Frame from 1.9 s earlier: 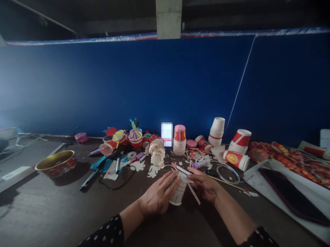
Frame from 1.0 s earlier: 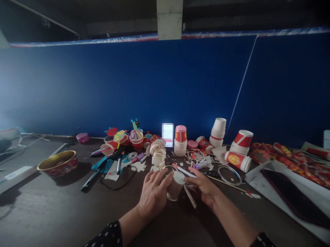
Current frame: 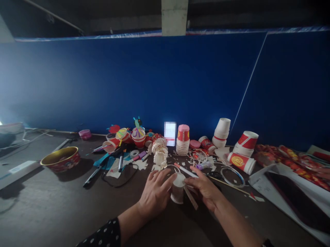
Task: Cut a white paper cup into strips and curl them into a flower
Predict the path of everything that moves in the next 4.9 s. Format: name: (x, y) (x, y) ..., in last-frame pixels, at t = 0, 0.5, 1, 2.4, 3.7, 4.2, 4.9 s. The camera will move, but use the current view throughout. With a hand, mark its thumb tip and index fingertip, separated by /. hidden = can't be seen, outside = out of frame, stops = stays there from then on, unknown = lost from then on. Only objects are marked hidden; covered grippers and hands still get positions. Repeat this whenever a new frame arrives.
white patterned paper cup cut into strips: (178, 188) (178, 190) (179, 194) (179, 199) (179, 198) (179, 195) (179, 199)
left hand: (168, 186)/(176, 175) (175, 191)/(179, 184) (175, 194)/(183, 186) (175, 200)/(183, 192) (175, 197)/(180, 193) stops
right hand: (184, 178)/(190, 166) (184, 179)/(188, 169) (184, 178)/(184, 171) (182, 183)/(186, 168) (183, 187)/(183, 166) (182, 187)/(185, 165) (181, 187)/(186, 164)

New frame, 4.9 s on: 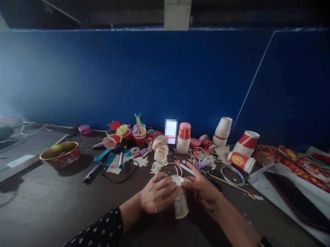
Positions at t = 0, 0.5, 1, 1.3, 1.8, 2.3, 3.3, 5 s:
white patterned paper cup cut into strips: (180, 196) (177, 188) (177, 183) (182, 187) (180, 189) (179, 192) stops
left hand: (177, 194)/(180, 190) (172, 180)/(178, 174) (174, 173)/(178, 170) (175, 178)/(176, 177) (176, 178)/(179, 178) (175, 181)/(179, 182) (178, 178)/(179, 181) (181, 180)/(175, 182)
right hand: (183, 184)/(187, 162) (183, 186)/(182, 162) (181, 189)/(178, 166) (183, 178)/(179, 174) (184, 177)/(178, 177) (186, 181)/(179, 182) (182, 178)/(181, 184) (178, 183)/(179, 183)

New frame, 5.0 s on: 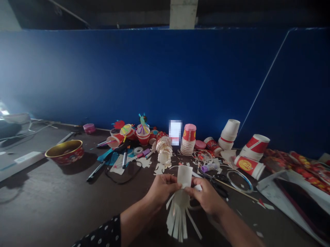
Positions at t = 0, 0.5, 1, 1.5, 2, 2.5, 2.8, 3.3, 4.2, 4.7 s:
white patterned paper cup cut into strips: (182, 197) (182, 198) (181, 197) (180, 194) (183, 196) (182, 197) (181, 198) (185, 199) (184, 200) (183, 190)
left hand: (186, 184)/(180, 186) (189, 190)/(184, 193) (185, 186)/(179, 191) (182, 184)/(178, 190) (186, 194)/(186, 188) (184, 190)/(184, 191) (185, 189)/(185, 192) (184, 194)/(184, 189) (183, 194)/(183, 195) (172, 184)/(178, 180)
right hand: (183, 187)/(183, 187) (183, 188)/(183, 188) (183, 188)/(185, 189) (188, 190)/(188, 178) (187, 192)/(185, 195) (185, 191)/(184, 191) (185, 191)/(183, 190) (187, 191)/(189, 195) (187, 193)/(186, 195) unknown

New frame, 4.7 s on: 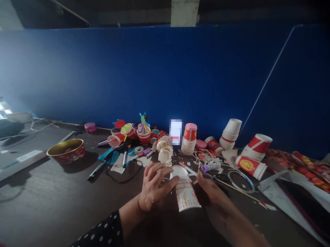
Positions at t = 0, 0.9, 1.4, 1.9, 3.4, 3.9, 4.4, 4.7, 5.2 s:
white patterned paper cup cut into strips: (184, 189) (184, 188) (188, 185) (188, 185) (190, 181) (190, 180) (189, 181) (189, 180) (191, 182)
left hand: (173, 184)/(179, 179) (173, 181)/(178, 180) (180, 184)/(185, 185) (179, 182)/(186, 184) (189, 170)/(190, 174) (188, 171)/(192, 173) (188, 170)/(189, 173) (188, 169)/(188, 174) (190, 172)/(192, 174)

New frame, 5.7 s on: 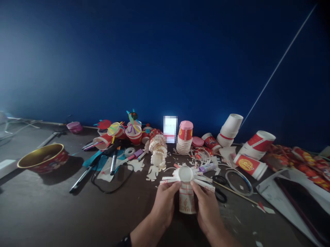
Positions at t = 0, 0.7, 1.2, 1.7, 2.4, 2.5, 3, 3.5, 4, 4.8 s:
left hand: (184, 181)/(186, 179) (182, 182)/(179, 185) (182, 179)/(182, 184) (183, 180)/(181, 185) (182, 177)/(182, 184) (180, 175)/(182, 180) (181, 175)/(185, 178) (180, 177)/(181, 172) (177, 174)/(183, 175) (179, 176)/(181, 174)

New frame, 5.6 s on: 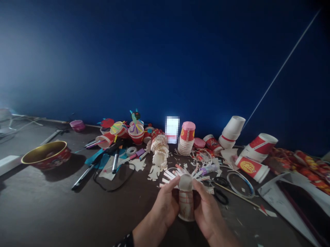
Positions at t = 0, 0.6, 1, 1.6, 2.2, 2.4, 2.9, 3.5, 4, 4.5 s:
left hand: (181, 176)/(186, 177) (180, 179)/(182, 178) (180, 179)/(183, 178) (182, 178)/(186, 179) (183, 183)/(183, 179) (182, 183)/(184, 179) (185, 180)/(184, 175) (186, 184)/(184, 177) (185, 179)/(186, 176) (185, 177)/(182, 172)

